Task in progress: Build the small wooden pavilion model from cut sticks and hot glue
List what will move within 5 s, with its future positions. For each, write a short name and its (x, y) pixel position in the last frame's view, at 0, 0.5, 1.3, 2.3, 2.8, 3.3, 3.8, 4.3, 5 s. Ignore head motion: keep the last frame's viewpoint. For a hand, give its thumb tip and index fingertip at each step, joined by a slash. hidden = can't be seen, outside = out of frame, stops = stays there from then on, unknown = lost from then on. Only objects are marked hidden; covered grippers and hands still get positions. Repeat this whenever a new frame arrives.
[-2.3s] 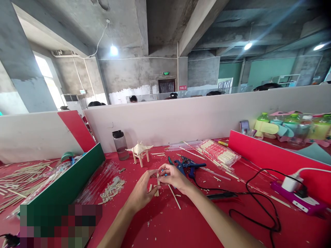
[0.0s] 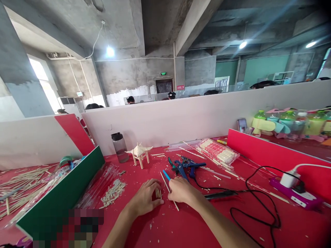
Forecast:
long wooden stick: (170, 191) (160, 169) (161, 167) (162, 165) stops
left hand: (163, 204)/(162, 193) (160, 188)/(161, 177) (162, 189)/(162, 175) (162, 187)/(159, 173) (161, 182)/(159, 182) (162, 182)/(162, 187) (162, 183)/(161, 187) (161, 183)/(160, 188) (163, 184)/(156, 183)
right hand: (172, 195)/(172, 194) (162, 180)/(165, 178) (161, 179)/(161, 177) (160, 179)/(162, 176) (159, 178)/(162, 176) (158, 180)/(161, 178) (157, 180)/(160, 178) (158, 176)/(159, 175) (158, 180)/(160, 178)

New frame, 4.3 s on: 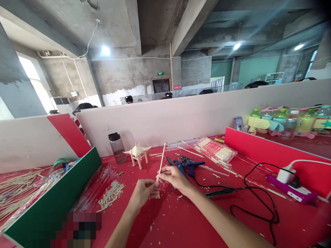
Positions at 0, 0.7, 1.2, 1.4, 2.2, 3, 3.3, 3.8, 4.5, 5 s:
long wooden stick: (161, 163) (162, 163) (161, 165) (159, 165) (150, 163) (152, 164) stops
blue marker pen: hidden hidden hidden hidden (163, 170) (161, 162) (173, 163) (166, 176) stops
left hand: (161, 182)/(159, 187) (162, 184)/(156, 183) (163, 184)/(160, 187) (162, 183)/(159, 186) (154, 179)/(152, 182) (156, 180)/(155, 184) stops
right hand: (158, 176)/(159, 175) (157, 179)/(159, 178) (157, 180)/(158, 178) (159, 175)/(159, 174) (170, 174)/(167, 173) (162, 165)/(161, 170) (163, 165)/(165, 166) (158, 175)/(157, 177) stops

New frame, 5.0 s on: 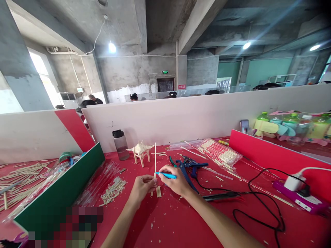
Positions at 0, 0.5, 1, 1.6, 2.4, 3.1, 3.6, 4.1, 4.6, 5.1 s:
long wooden stick: (155, 161) (155, 162) (153, 161) (156, 161) (156, 161) (159, 161) (149, 157) (148, 158) (153, 158) (153, 158)
blue marker pen: (168, 176) (169, 174) (170, 183) (171, 175) (171, 179) (165, 181) (172, 165) (171, 168) (169, 174) (166, 177)
translucent blue pen cap: (167, 185) (167, 185) (167, 185) (164, 172) (162, 178) (160, 184) (155, 177) (155, 176) (158, 177) (160, 178)
left hand: (159, 178)/(157, 182) (159, 178)/(157, 182) (157, 178)/(155, 181) (159, 178)/(157, 181) (158, 178)/(156, 182) (161, 181)/(160, 183) (155, 175)/(155, 177) (154, 174)/(153, 176) (158, 177)/(158, 179) (158, 177)/(158, 179)
right hand: (160, 174)/(160, 175) (162, 173)/(161, 174) (168, 185)/(164, 182) (163, 176)/(164, 176) (171, 181)/(164, 179) (159, 185)/(161, 178) (164, 166)/(161, 169) (164, 168)/(162, 171) (159, 180)/(162, 175) (161, 182)/(159, 177)

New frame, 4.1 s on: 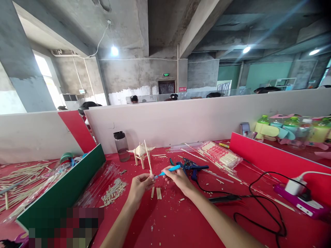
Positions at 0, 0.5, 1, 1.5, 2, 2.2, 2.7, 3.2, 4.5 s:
long wooden stick: (148, 159) (154, 159) (154, 160) (155, 159) (154, 159) (150, 159) (149, 158) (150, 158) (153, 160)
blue marker pen: (172, 169) (170, 176) (167, 179) (170, 177) (169, 177) (170, 167) (170, 169) (168, 172) (165, 174)
left hand: (155, 176)/(154, 178) (159, 179)/(159, 181) (159, 179)/(158, 180) (159, 180)/(159, 181) (159, 180)/(159, 181) (156, 177)/(156, 179) stops
right hand: (164, 170)/(163, 173) (159, 181)/(162, 176) (161, 184)/(159, 178) (160, 179)/(162, 177) (160, 178)/(161, 176) (165, 169)/(163, 168) (164, 170)/(163, 172) (162, 173)/(162, 176) (164, 175)/(161, 174)

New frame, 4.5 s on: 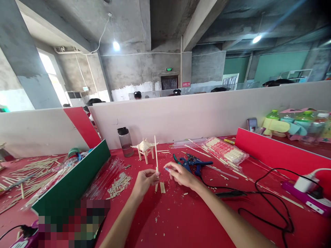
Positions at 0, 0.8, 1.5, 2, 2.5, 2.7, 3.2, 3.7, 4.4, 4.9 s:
long wooden stick: (156, 155) (153, 156) (156, 157) (156, 157) (157, 157) (159, 159) (161, 161) stops
blue marker pen: (169, 169) (170, 164) (165, 183) stops
blue-handled cutting pliers: (187, 167) (187, 167) (187, 167) (189, 164) (182, 174) (180, 176) (177, 179) stops
left hand: (161, 174)/(159, 176) (159, 172)/(157, 175) (161, 174)/(159, 178) (160, 174)/(158, 178) (159, 174)/(158, 177) (161, 176)/(160, 179) (163, 179)/(161, 183) stops
right hand: (167, 170)/(164, 170) (169, 166)/(165, 160) (179, 168)/(181, 156) (189, 169)/(189, 158) (177, 174)/(173, 173) (175, 178)/(172, 179) (173, 180)/(172, 184) stops

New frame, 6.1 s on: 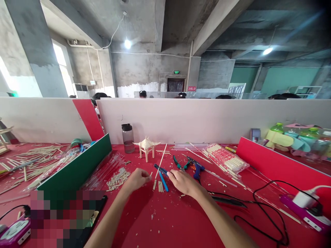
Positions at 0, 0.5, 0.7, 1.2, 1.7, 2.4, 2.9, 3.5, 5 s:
blue-handled cutting pliers: (169, 174) (165, 176) (163, 177) (162, 178) (160, 179) (161, 173) (177, 161) (184, 164) (187, 171)
left hand: (154, 178)/(148, 184) (151, 173)/(155, 161) (155, 178)/(159, 168) (154, 181)/(159, 170) (150, 182)/(157, 172) (153, 177)/(157, 166) (146, 173)/(151, 168) (144, 176)/(149, 169) (151, 182)/(154, 178)
right hand: (168, 172)/(171, 181) (164, 175)/(169, 180) (164, 177)/(168, 180) (162, 178)/(167, 181) (160, 178)/(166, 184) (161, 174)/(170, 180) (174, 164)/(181, 161) (183, 168)/(189, 162) (162, 195)/(164, 186)

